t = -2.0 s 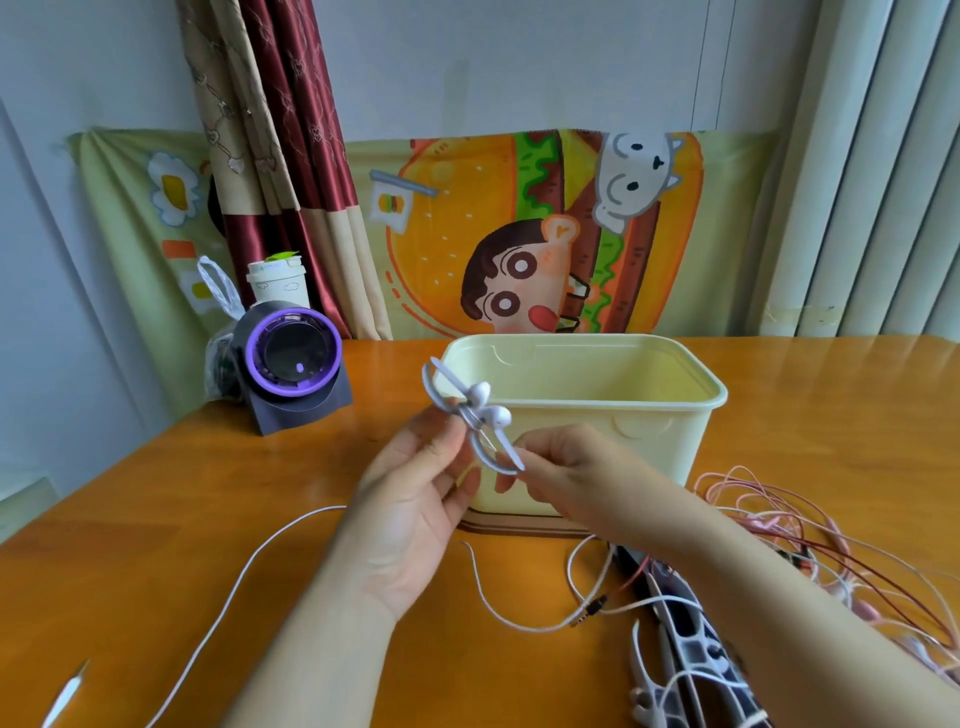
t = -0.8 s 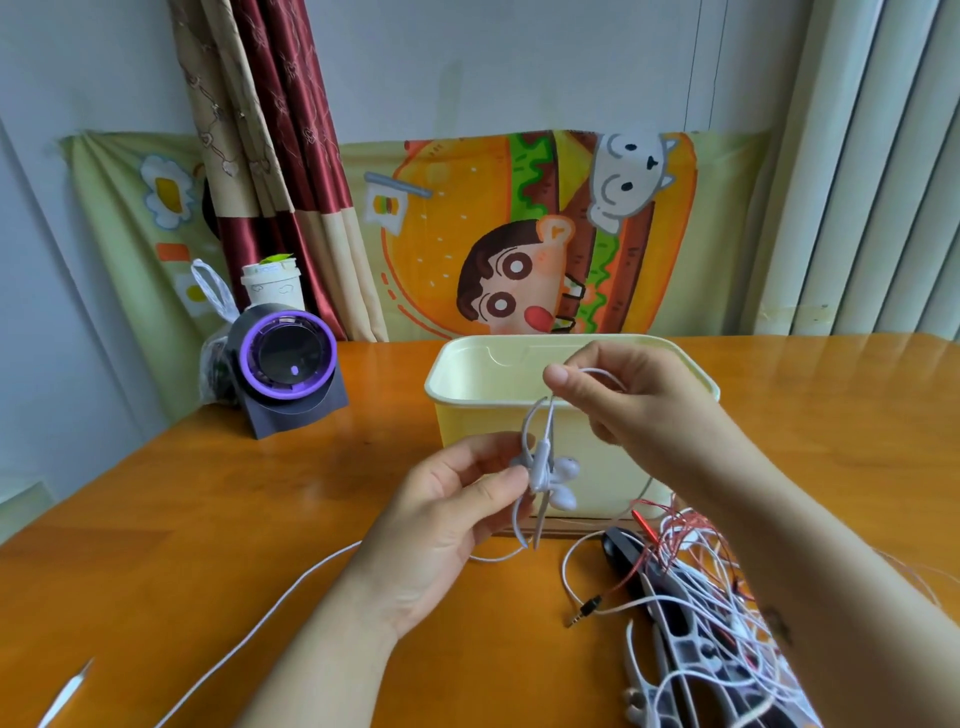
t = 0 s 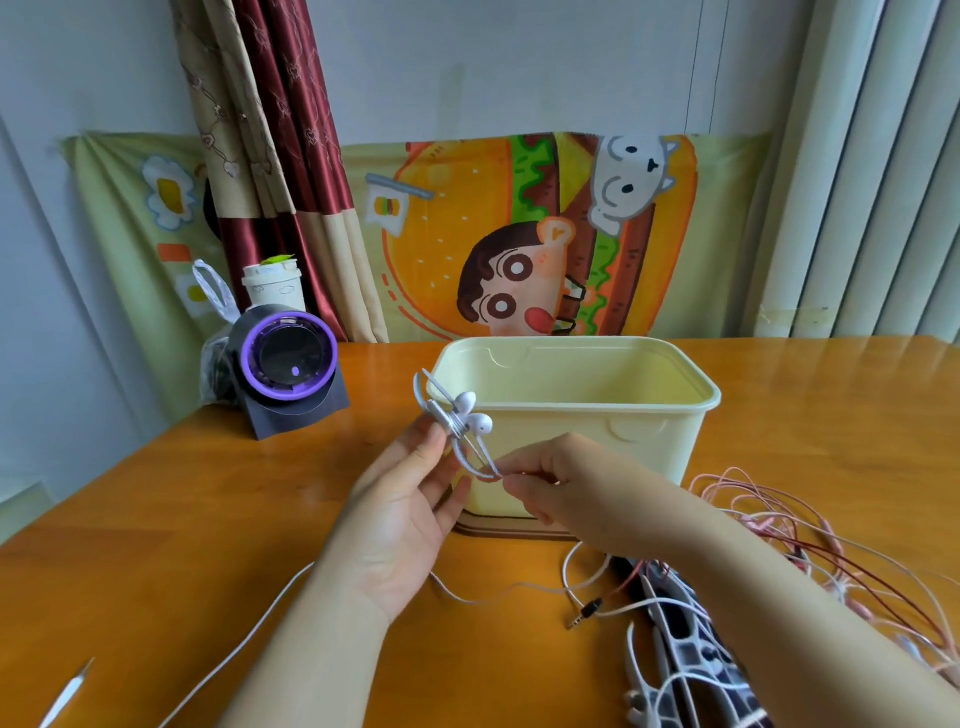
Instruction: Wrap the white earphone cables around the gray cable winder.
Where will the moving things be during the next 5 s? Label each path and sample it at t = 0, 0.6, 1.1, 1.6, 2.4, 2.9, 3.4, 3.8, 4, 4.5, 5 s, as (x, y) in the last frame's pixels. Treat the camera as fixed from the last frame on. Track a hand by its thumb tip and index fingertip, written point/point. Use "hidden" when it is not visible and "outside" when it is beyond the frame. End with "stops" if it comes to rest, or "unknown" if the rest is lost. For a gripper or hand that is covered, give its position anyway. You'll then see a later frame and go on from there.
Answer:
gray cable winder: (456, 426) (468, 439) (535, 477) (439, 419) (536, 502) (488, 443) (448, 439) (519, 488) (520, 496) (473, 432) (451, 438)
white earphones: (463, 423) (477, 436) (541, 489) (445, 414) (541, 507) (492, 438) (454, 435) (528, 490) (529, 499) (479, 427) (455, 432)
left hand: (450, 426)/(474, 398) (465, 441)/(469, 420) (525, 486)/(535, 452) (438, 420)/(459, 394) (529, 502)/(530, 472) (482, 462)/(500, 414) (442, 439)/(459, 415) (513, 491)/(518, 463) (511, 498)/(518, 467) (473, 451)/(487, 408) (446, 434)/(470, 412)
right hand: (506, 470)/(512, 497) (496, 452)/(499, 478) (562, 360)/(551, 406) (495, 468)/(491, 509) (538, 375)/(555, 423) (507, 428)/(532, 477) (468, 470)/(489, 502) (533, 389)/(541, 421) (531, 389)/(543, 420) (493, 452)/(511, 501) (491, 479)/(486, 509)

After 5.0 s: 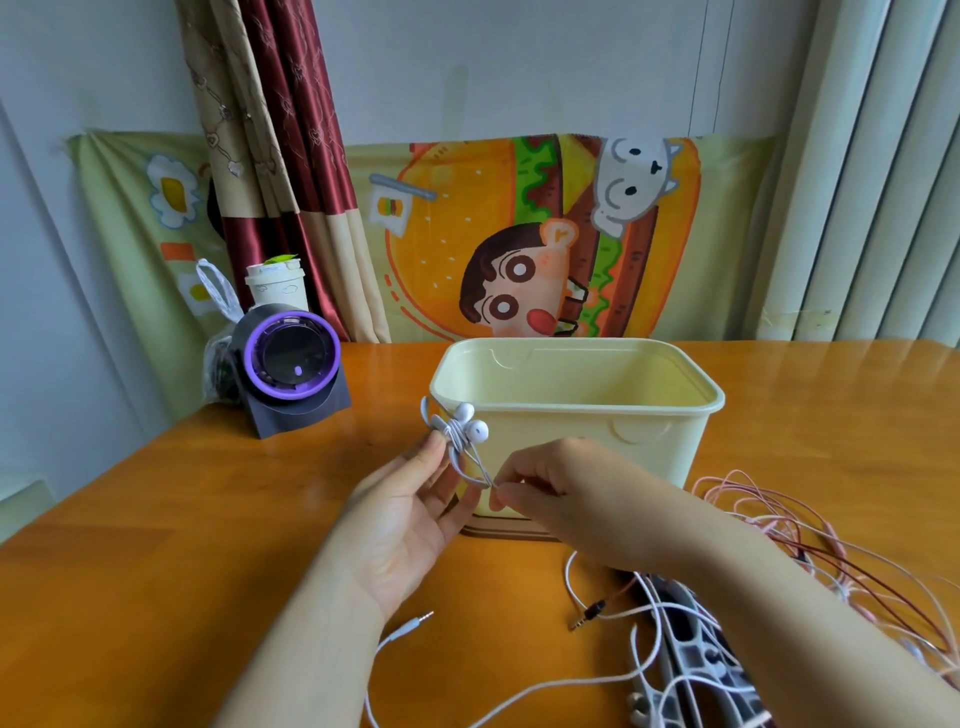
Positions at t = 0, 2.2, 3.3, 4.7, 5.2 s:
gray cable winder: (454, 438) (449, 428) (499, 437) (545, 507) (538, 502)
white earphones: (459, 432) (455, 423) (503, 435) (552, 507) (545, 500)
left hand: (450, 434)/(474, 412) (448, 432)/(461, 406) (499, 463)/(508, 413) (541, 509)/(541, 485) (546, 500)/(538, 482)
right hand: (495, 480)/(490, 509) (493, 463)/(485, 500) (501, 412)/(525, 472) (520, 377)/(536, 412) (532, 367)/(551, 406)

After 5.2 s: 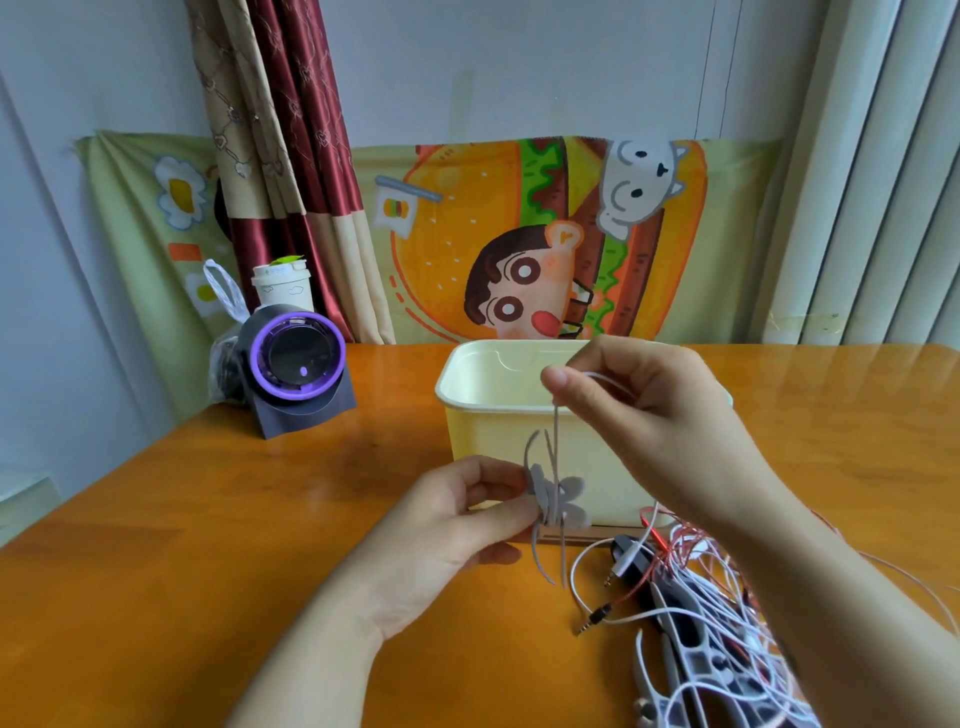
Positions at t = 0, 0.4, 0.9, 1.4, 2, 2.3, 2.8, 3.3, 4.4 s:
gray cable winder: (545, 504) (552, 500) (448, 418) (533, 484) (477, 420) (459, 422) (523, 472) (541, 492) (515, 467)
white earphones: (552, 503) (561, 502) (451, 413) (540, 487) (478, 414) (463, 418) (532, 476) (548, 494) (520, 479)
left hand: (553, 502)/(545, 484) (547, 507)/(554, 475) (442, 427)/(451, 401) (535, 491)/(532, 461) (480, 429)/(481, 400) (453, 430)/(459, 409) (534, 484)/(526, 450) (545, 496)/(537, 469) (508, 466)/(540, 458)
right hand: (540, 369)/(558, 408) (544, 387)/(562, 433) (501, 452)/(495, 491) (534, 400)/(550, 435) (510, 433)/(523, 493) (499, 464)/(490, 481) (528, 434)/(538, 453) (527, 431)/(555, 426) (507, 416)/(543, 445)

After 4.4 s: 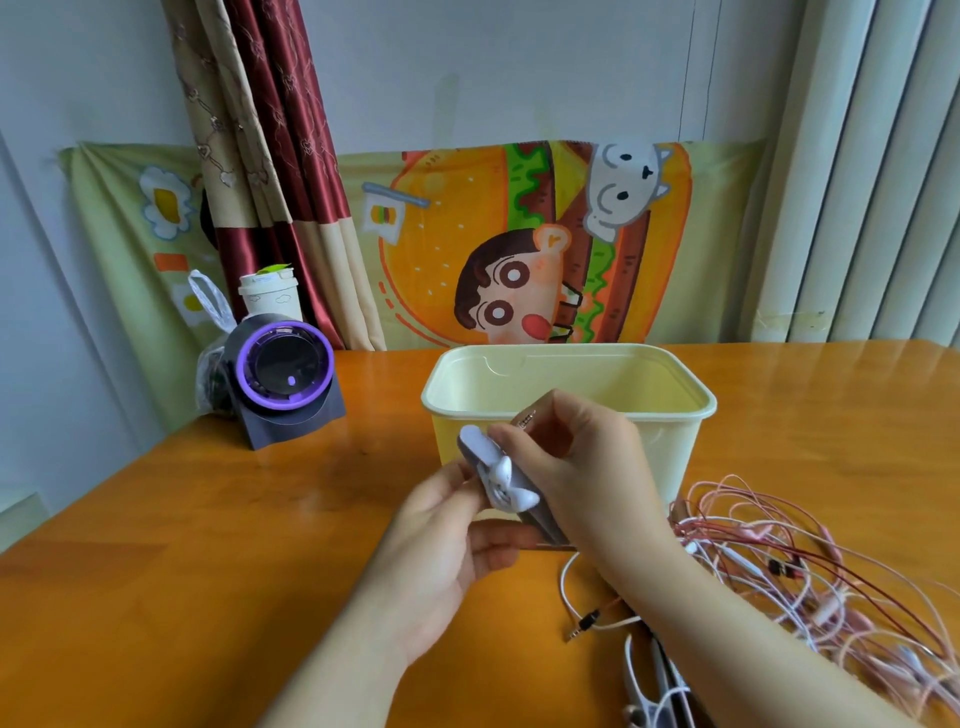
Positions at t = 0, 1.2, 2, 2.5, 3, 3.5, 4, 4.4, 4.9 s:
gray cable winder: (501, 474) (475, 454) (518, 477) (488, 448) (461, 444) (457, 448) (480, 462) (490, 482) (491, 478)
white earphones: (506, 486) (471, 460) (507, 476) (478, 448) (454, 450) (454, 448) (483, 465) (490, 485) (484, 477)
left hand: (494, 474)/(526, 465) (504, 462)/(488, 432) (519, 512)/(515, 414) (502, 470)/(482, 420) (484, 457)/(464, 422) (480, 437)/(471, 426) (473, 451)/(490, 432) (490, 461)/(516, 443) (496, 478)/(526, 441)
right hand: (491, 424)/(527, 452) (495, 419)/(492, 430) (548, 368)/(552, 381) (542, 363)/(548, 372) (469, 440)/(474, 436) (491, 453)/(494, 454) (503, 458)/(503, 463) (502, 463)/(505, 470) (515, 498)/(527, 481)

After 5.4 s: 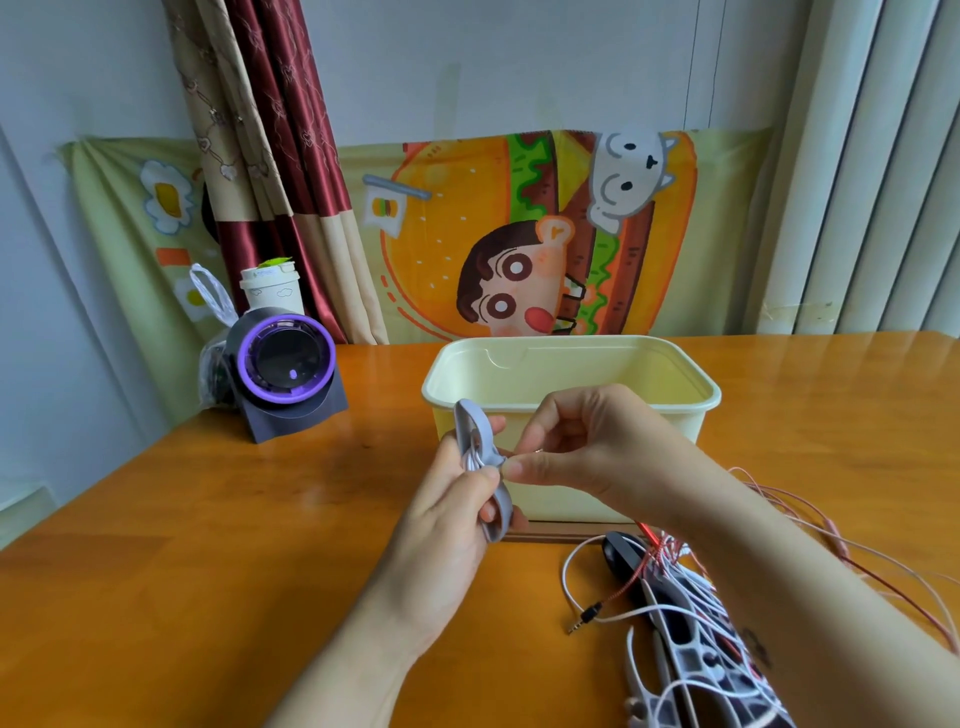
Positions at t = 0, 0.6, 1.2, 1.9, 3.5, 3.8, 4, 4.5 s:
gray cable winder: (482, 465) (476, 454) (492, 466) (478, 456) (456, 451) (460, 432) (512, 358) hidden
white earphones: (475, 461) (470, 455) (485, 461) (474, 451) (456, 456) (462, 437) (516, 361) hidden
left hand: (488, 456)/(518, 416) (489, 450)/(517, 415) (510, 463)/(531, 420) (499, 451)/(517, 414) unknown
right hand: (493, 469)/(518, 464) (489, 458)/(518, 458) (518, 482)/(530, 476) (502, 453)/(516, 460) (475, 467)/(492, 427) (471, 458)/(481, 460) (528, 377)/(540, 385) (636, 425)/(626, 418)

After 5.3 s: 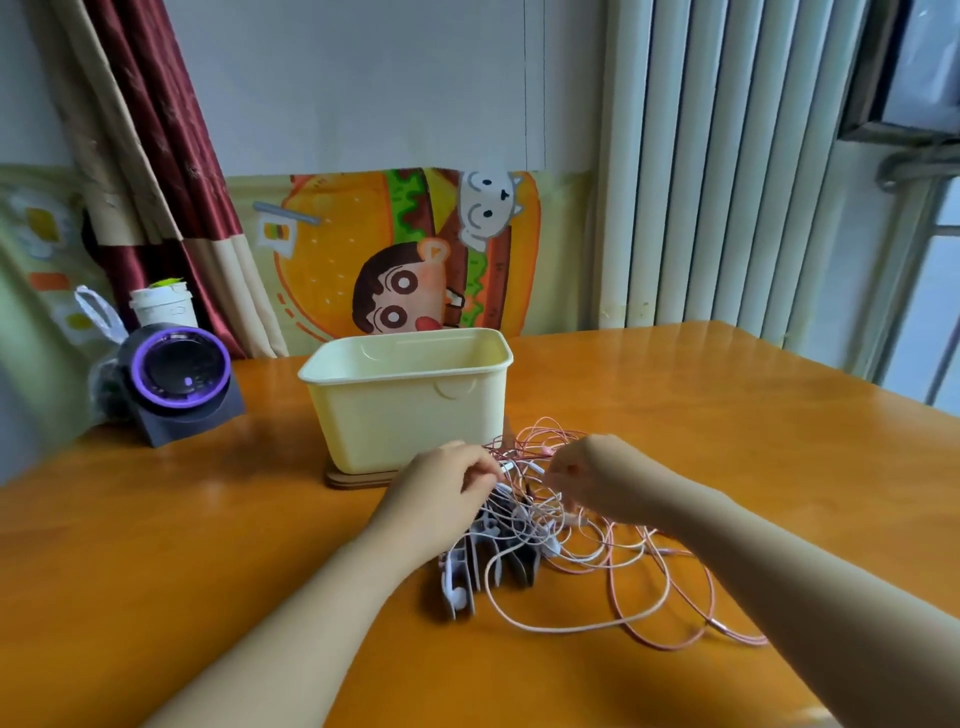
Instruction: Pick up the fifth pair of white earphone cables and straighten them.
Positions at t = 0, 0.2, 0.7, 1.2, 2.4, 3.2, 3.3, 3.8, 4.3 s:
white earphones: hidden (523, 482) (520, 444) (425, 326) (442, 263) (237, 219) (216, 237) (182, 477) (163, 441)
left hand: (494, 463)/(509, 470) (461, 449)/(479, 453) (450, 391)/(457, 365) (386, 241)/(410, 240) (432, 299)/(477, 348) (188, 181)/(197, 188) (161, 188)/(184, 204) (109, 417)/(96, 413) (99, 323)/(91, 320)
right hand: (548, 472)/(545, 478) (559, 460)/(547, 464) (542, 372)/(519, 373) (578, 244)/(547, 231) (496, 61)/(423, 137) (456, 8)/(360, 69) (414, 25)/(321, 84) (286, 446)/(270, 419) (145, 392)/(143, 430)

